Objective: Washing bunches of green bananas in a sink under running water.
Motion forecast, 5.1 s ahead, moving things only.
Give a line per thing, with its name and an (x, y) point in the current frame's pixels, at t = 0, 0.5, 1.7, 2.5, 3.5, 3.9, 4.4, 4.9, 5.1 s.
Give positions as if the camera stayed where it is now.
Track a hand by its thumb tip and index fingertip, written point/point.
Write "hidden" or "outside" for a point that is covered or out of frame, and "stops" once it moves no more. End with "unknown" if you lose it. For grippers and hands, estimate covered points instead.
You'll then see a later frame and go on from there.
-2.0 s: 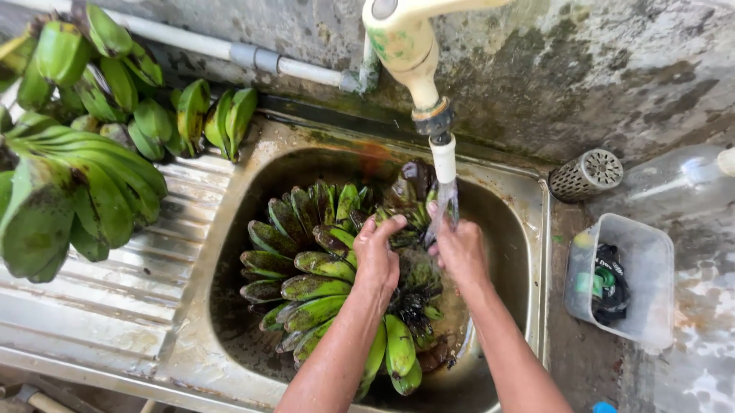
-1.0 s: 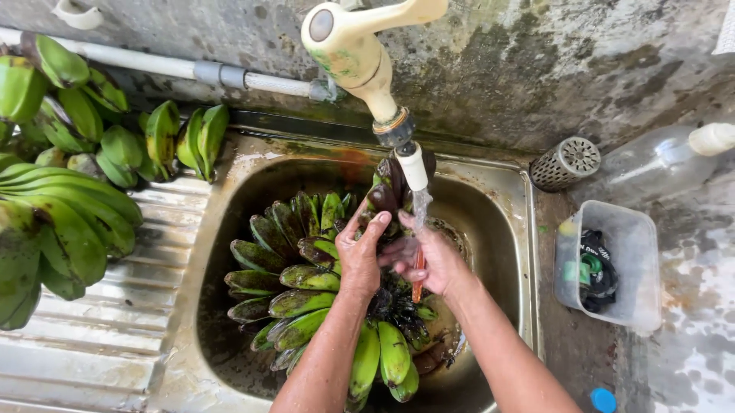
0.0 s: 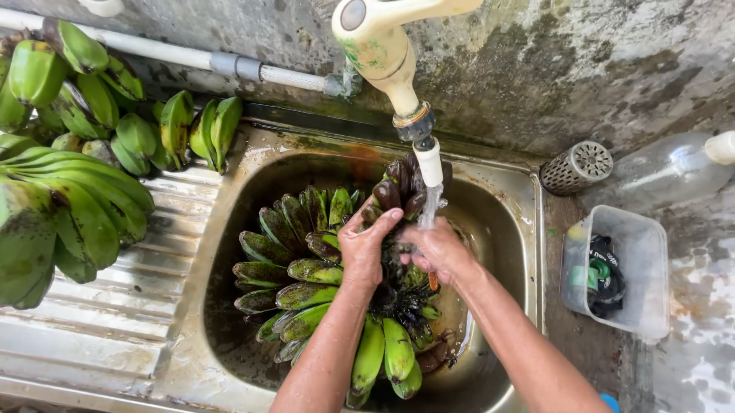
small dark purple-green banana bunch: (404, 198) (394, 186) (398, 187) (425, 191) (435, 211) (416, 219) (402, 202) (404, 207) (407, 209)
orange-handled toothbrush: (433, 275) hidden (421, 273) (422, 267) (454, 304) stops
left hand: (392, 214)/(382, 197) (369, 188)/(375, 193) (402, 211)/(381, 189) (423, 224)/(406, 191) (421, 236)/(404, 211) (404, 223)/(393, 216) (385, 213)/(380, 210) (379, 212)/(379, 211) (387, 213)/(387, 213)
right hand: (403, 235)/(399, 243) (400, 271)/(401, 283) (410, 230)/(409, 232) (419, 231)/(415, 237) (434, 268)/(434, 270) (448, 265)/(447, 264) (431, 299)/(441, 301) (402, 248)/(399, 232) (406, 257)/(405, 246)

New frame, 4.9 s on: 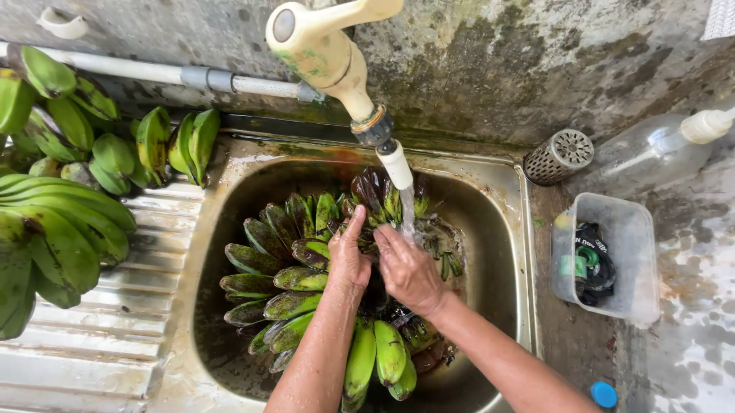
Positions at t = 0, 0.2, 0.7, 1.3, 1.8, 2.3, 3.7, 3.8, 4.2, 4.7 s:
small dark purple-green banana bunch: (386, 204) (389, 206) (409, 197) (403, 202) (388, 205) (372, 193) (363, 198) (365, 190) (397, 193) (374, 200)
left hand: (361, 211)/(363, 210) (369, 212)/(371, 211) (395, 222)/(379, 217) (401, 227)/(386, 205) (373, 221)/(369, 217) (358, 220)/(351, 214) (361, 219)/(356, 212) (360, 221)/(356, 213) (366, 227)/(369, 201) (338, 213)/(364, 204)
right hand: (388, 246)/(382, 230) (392, 255)/(389, 244) (413, 237)/(412, 255) (404, 241)/(399, 241) (443, 248)/(441, 260) (429, 249)/(440, 231) (455, 117)/(464, 106) (411, 203)/(424, 196) (400, 233)/(405, 219) (430, 240)/(430, 222)

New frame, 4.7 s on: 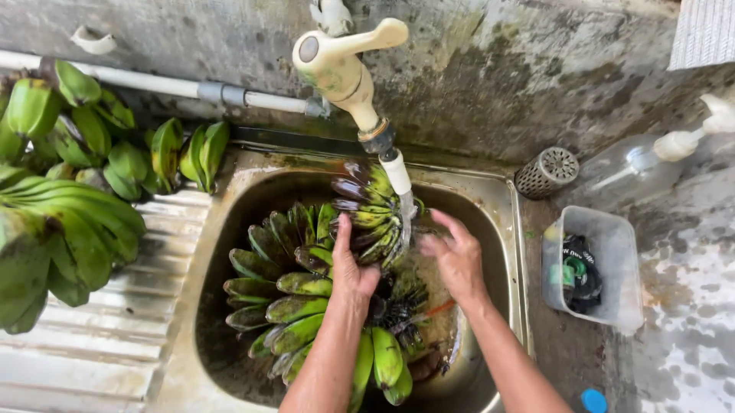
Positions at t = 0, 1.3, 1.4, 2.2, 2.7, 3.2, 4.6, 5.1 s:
small dark purple-green banana bunch: (373, 212) (385, 233) (385, 230) (365, 206) (376, 218) (357, 236) (351, 234) (369, 239)
orange-handled toothbrush: (438, 309) (438, 309) (436, 305) (421, 264) (424, 258) (408, 264) (408, 300) (434, 249)
left hand: (340, 225)/(364, 217) (374, 249)/(379, 238) (374, 243)/(379, 235) (358, 217)/(371, 211) (373, 231)/(381, 225) (359, 244)/(361, 240) (356, 257)/(358, 242) (368, 262)/(364, 249)
right hand: (427, 250)/(427, 233) (458, 290)/(451, 285) (444, 299)/(445, 302) (456, 300)/(455, 270) (451, 287)/(445, 267) (426, 294)/(419, 279) (426, 315)/(418, 323) (443, 271)/(437, 270)

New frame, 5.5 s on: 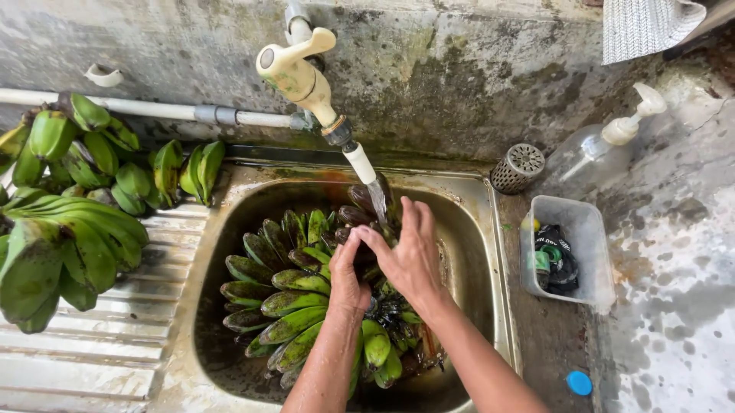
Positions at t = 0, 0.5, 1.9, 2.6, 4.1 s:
tiny single banana: hidden hidden (430, 232) (407, 245) hidden
left hand: (356, 233)/(363, 230) (367, 239)/(361, 223) (338, 219)/(352, 217) (342, 229)/(351, 221) (333, 222)/(349, 214)
right hand: (371, 230)/(403, 205) (387, 232)/(396, 225) (428, 217)/(418, 231) (394, 241)/(392, 248) (436, 303)/(433, 312)

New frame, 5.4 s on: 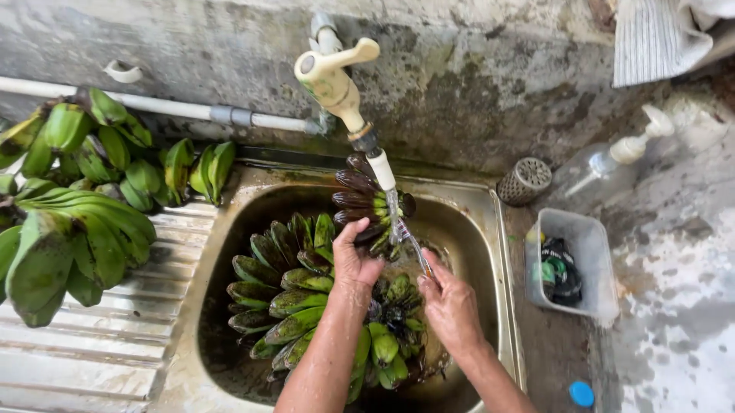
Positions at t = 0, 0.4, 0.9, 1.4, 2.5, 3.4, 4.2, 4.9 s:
small dark purple-green banana bunch: (370, 206) (368, 206) (376, 204) (374, 207) (379, 245) (393, 225) (393, 231) (388, 237)
orange-handled toothbrush: (415, 247) (387, 236) (386, 227) (392, 229) (409, 239) (400, 223) (401, 218) (408, 237)
left hand: (364, 221)/(369, 215) (364, 220)/(369, 213) (367, 213)/(377, 207) (373, 215)/(380, 211) (350, 215)/(388, 233) (390, 188)/(406, 195) (382, 195)/(402, 195) (375, 191)/(392, 191)
right hand: (421, 284)/(426, 252) (397, 274)/(398, 241) (391, 265)/(401, 230) (405, 269)/(411, 232) (409, 270)/(425, 245) (399, 265)/(418, 238) (391, 253)/(412, 232) (393, 281)/(415, 260)

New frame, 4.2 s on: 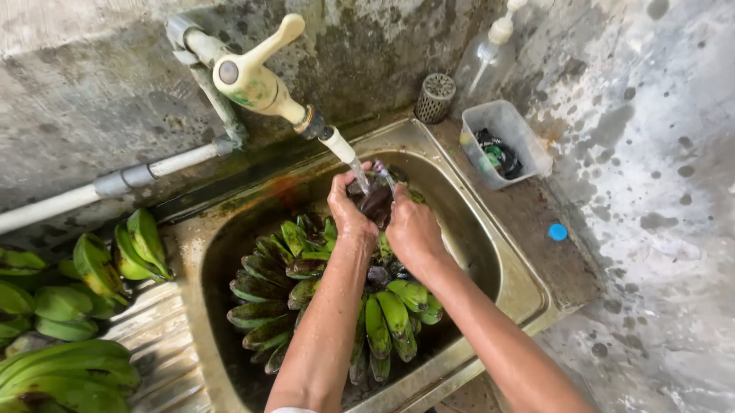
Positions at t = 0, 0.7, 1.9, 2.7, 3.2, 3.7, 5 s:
small dark purple-green banana bunch: (377, 198) (378, 206) (373, 208) (365, 196) (356, 190) (369, 202) (378, 196)
orange-handled toothbrush: (388, 180) (402, 193) (387, 197) (378, 207) (376, 220) (430, 193) (393, 202)
left hand: (347, 173)/(364, 163) (342, 173)/(356, 164) (337, 181)/(346, 177) (314, 182)/(341, 177) (299, 191)/(328, 177) (305, 168)/(340, 166) (347, 192)/(363, 185)
right hand: (393, 216)/(397, 188) (409, 238)/(413, 210) (399, 219)/(392, 205) (402, 253)/(397, 216) (404, 263)/(396, 223) (418, 216)/(432, 196) (413, 237)/(405, 202)

